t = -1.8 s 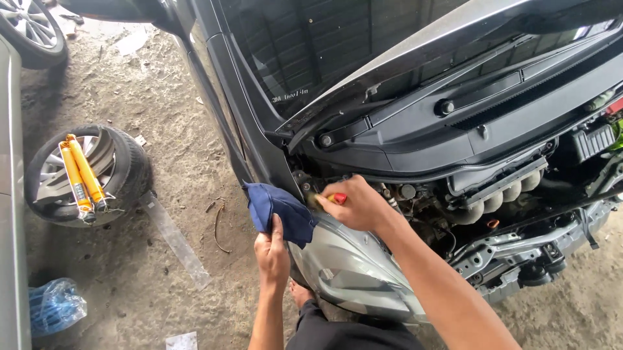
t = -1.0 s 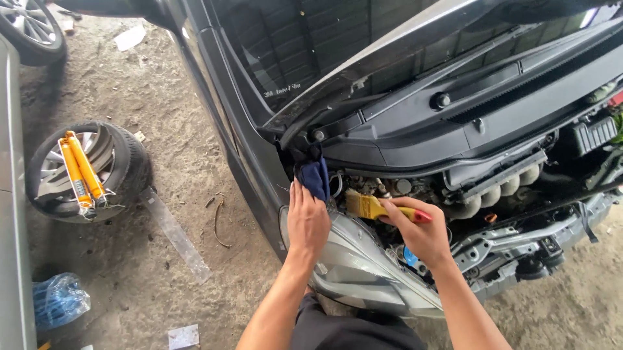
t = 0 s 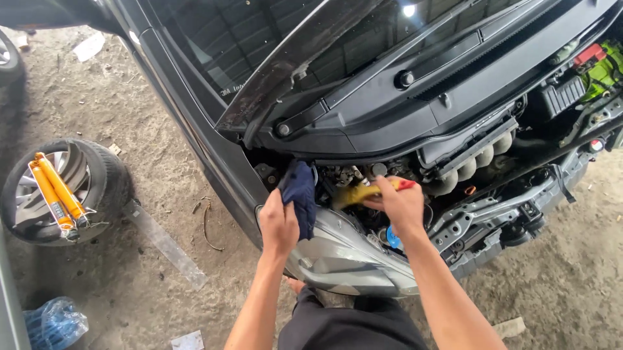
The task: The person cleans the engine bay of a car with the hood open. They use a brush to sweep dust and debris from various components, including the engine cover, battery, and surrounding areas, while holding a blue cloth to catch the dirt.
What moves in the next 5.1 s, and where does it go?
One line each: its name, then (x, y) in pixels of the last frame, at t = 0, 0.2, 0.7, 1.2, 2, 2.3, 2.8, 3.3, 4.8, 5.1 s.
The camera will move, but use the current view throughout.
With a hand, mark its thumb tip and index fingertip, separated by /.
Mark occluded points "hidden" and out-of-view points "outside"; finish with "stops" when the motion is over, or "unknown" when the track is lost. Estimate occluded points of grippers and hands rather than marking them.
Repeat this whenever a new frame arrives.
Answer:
yellow paintbrush with red-tipped handle: (370, 192) (366, 198) (386, 196) (420, 236) (439, 248) (400, 215) (392, 217) (387, 214) (430, 226) (445, 244)
dark blue cloth: (300, 194) (298, 190) (341, 181) (330, 214) (364, 225) (345, 195) (347, 198) (346, 197) (366, 222) (369, 225)
left hand: (286, 201)/(285, 193) (286, 191)/(287, 182) (327, 203)/(334, 189) (363, 229)/(359, 227) (360, 233)/(358, 222) (333, 214)/(332, 203) (333, 206)/(334, 198) (337, 208)/(334, 197) (362, 218)/(353, 219) (359, 221)/(353, 228)
right hand: (377, 179)/(373, 188) (371, 188)/(371, 192) (381, 185)/(384, 192) (426, 230)/(420, 234) (437, 244)/(436, 244) (397, 218)/(395, 213) (388, 216)/(387, 212) (382, 218)/(379, 217) (426, 229)/(426, 226) (445, 253)/(443, 243)

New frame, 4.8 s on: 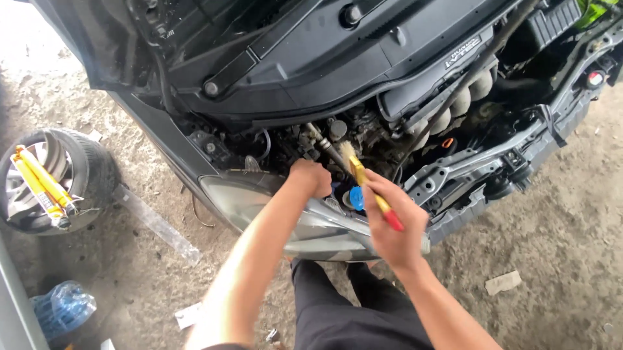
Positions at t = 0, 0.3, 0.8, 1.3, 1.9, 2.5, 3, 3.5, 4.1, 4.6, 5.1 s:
yellow paintbrush with red-tipped handle: (367, 185) (389, 203) (389, 203) (380, 199) (472, 176) (382, 150) (364, 141) (370, 160) (387, 180) (389, 176) (414, 164)
dark blue cloth: (331, 188) (330, 190) (328, 185) (283, 190) (334, 185) (304, 179) (312, 182) (315, 180) (320, 178) (326, 180) (328, 147)
left hand: (325, 184)/(318, 186) (317, 187)/(314, 195) (320, 186)/(323, 185) (324, 188)/(324, 185) (327, 193)/(332, 182) (332, 192)/(332, 172) (337, 192)/(330, 177) (335, 190)/(329, 174) (337, 190)/(331, 176) (337, 191)/(331, 176) (342, 161)/(341, 145)
right hand: (362, 189)/(362, 185) (389, 213)/(387, 203) (394, 208)/(388, 198) (385, 200)/(381, 197) (496, 173)/(489, 181) (377, 157)/(373, 151) (365, 149)/(357, 146) (371, 166)/(364, 166) (393, 177)/(379, 177) (396, 178)/(384, 178) (417, 166)/(409, 160)

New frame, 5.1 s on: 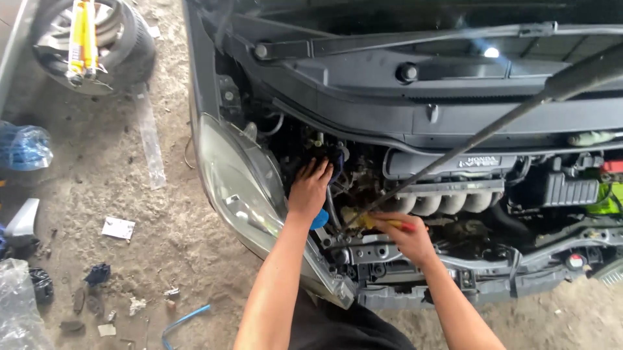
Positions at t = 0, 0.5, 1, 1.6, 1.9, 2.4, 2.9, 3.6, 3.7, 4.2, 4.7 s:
yellow paintbrush with red-tipped handle: (375, 222) (395, 215) (391, 210) (359, 226) (361, 230) (364, 232) (358, 231) (422, 244) (428, 243) (415, 246) (415, 243)
dark blue cloth: (319, 162) (340, 199) (314, 186) (314, 191) (320, 206) (316, 213) (319, 192) (338, 224) (332, 215) (335, 213) (334, 184)
left hand: (323, 181)/(330, 168) (339, 215)/(338, 217) (298, 176)/(297, 183) (305, 195)/(316, 187) (303, 223)/(309, 209) (305, 226)/(302, 214) (309, 208)/(308, 194) (333, 211)/(331, 213) (327, 197)/(324, 199) (328, 192)/(323, 197) (322, 177)/(323, 180)
right hand: (376, 224)/(374, 216) (396, 214)/(395, 206) (391, 209)/(391, 203) (358, 231)/(354, 226) (359, 234)/(354, 228) (363, 235)/(360, 227) (358, 235)/(354, 229) (422, 243)/(422, 238) (428, 241)/(429, 238) (418, 243)/(415, 239) (415, 242)/(414, 238)

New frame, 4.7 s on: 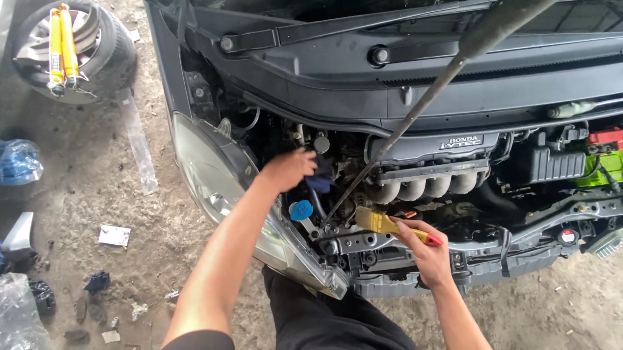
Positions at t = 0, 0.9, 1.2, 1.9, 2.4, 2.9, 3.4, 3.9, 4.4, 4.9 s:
yellow paintbrush with red-tipped handle: (393, 227) (368, 213) (394, 185) (414, 163) (476, 161) (434, 164) (409, 163) (442, 170) (426, 173) (407, 168)
dark blue cloth: (318, 175) (320, 186) (289, 211) (384, 231) (392, 163) (376, 182) (375, 196) (383, 184) (381, 193) (381, 199)
left hand: (305, 168)/(307, 171) (305, 188)/(313, 183) (282, 228)/(283, 213) (378, 231)/(376, 227) (389, 165)/(385, 159) (371, 183)/(352, 180) (367, 198)/(361, 193) (378, 190)/(372, 183) (372, 197)/(368, 192) (372, 202)/(370, 202)
right hand: (393, 226)/(393, 222) (366, 209)/(368, 206) (399, 181)/(395, 183) (415, 164)/(413, 160) (472, 160)/(469, 159) (434, 168)/(432, 161) (411, 166)/(406, 165) (439, 176)/(440, 170) (420, 178)/(421, 171) (409, 175)/(403, 171)

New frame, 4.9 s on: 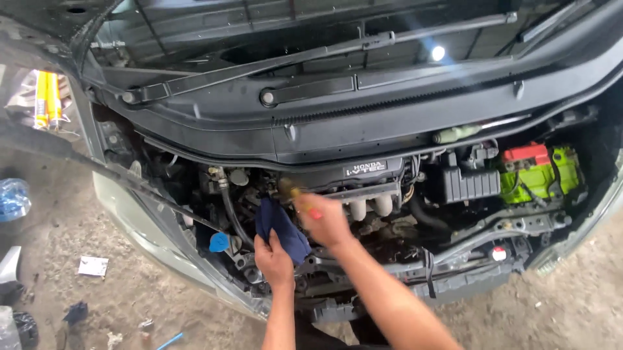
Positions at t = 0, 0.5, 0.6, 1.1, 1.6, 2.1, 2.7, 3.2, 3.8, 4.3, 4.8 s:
yellow paintbrush with red-tipped handle: (299, 198) (315, 199) (323, 190) (453, 213) (427, 214) (416, 218) (430, 216) (437, 223) (346, 210) (348, 210) (396, 208)
dark blue cloth: (281, 228) (276, 207) (279, 202) (337, 182) (306, 190) (329, 184) (304, 187) (344, 183) (286, 190) (270, 214) (264, 216)
left hand: (269, 232)/(273, 231) (265, 211)/(266, 206) (270, 205)/(268, 200) (359, 181)/(359, 178) (324, 195)/(325, 192) (330, 195)/(331, 192) (323, 185)/(324, 180) (347, 202)/(359, 197) (291, 209)/(294, 199) (271, 236)/(264, 220) (261, 235)/(261, 226)
right hand: (300, 205)/(297, 201) (314, 208)/(311, 197) (322, 198)/(321, 189) (460, 213)/(457, 210) (428, 219)/(431, 207) (421, 221)/(415, 209) (434, 218)/(429, 209) (440, 225)/(436, 217) (343, 214)/(349, 204) (349, 219)/(339, 206) (397, 214)/(390, 201)

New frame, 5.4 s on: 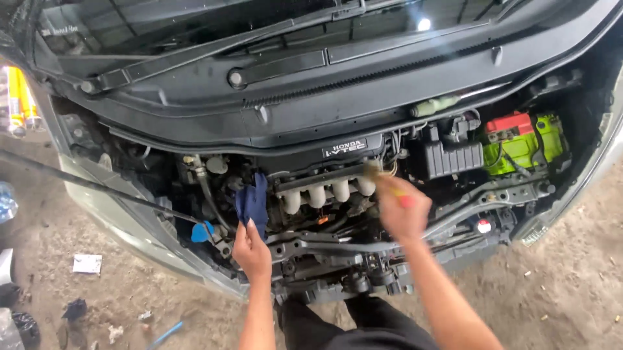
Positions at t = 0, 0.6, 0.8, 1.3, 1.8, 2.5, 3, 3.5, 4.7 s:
yellow paintbrush with red-tipped handle: (386, 185) (397, 175) (300, 198) (302, 196) (456, 201) (461, 206) (424, 210) (379, 190) (476, 136)
dark blue cloth: (252, 203) (254, 204) (255, 204) (235, 220) (277, 183) (342, 182) (326, 185) (340, 180) (358, 174)
left hand: (248, 222)/(241, 213) (245, 222)/(246, 219) (246, 220)/(238, 224) (239, 217)/(215, 221) (301, 195)/(295, 190) (338, 204)/(340, 194) (315, 205)/(318, 195) (331, 199)/(337, 180) (360, 200)/(356, 184)
right hand: (381, 183)/(382, 179) (389, 176)/(391, 171) (295, 200)/(295, 193) (300, 199)/(304, 190) (454, 201)/(455, 194) (460, 202)/(458, 197) (423, 207)/(422, 201) (372, 188)/(374, 180) (476, 134)/(475, 131)

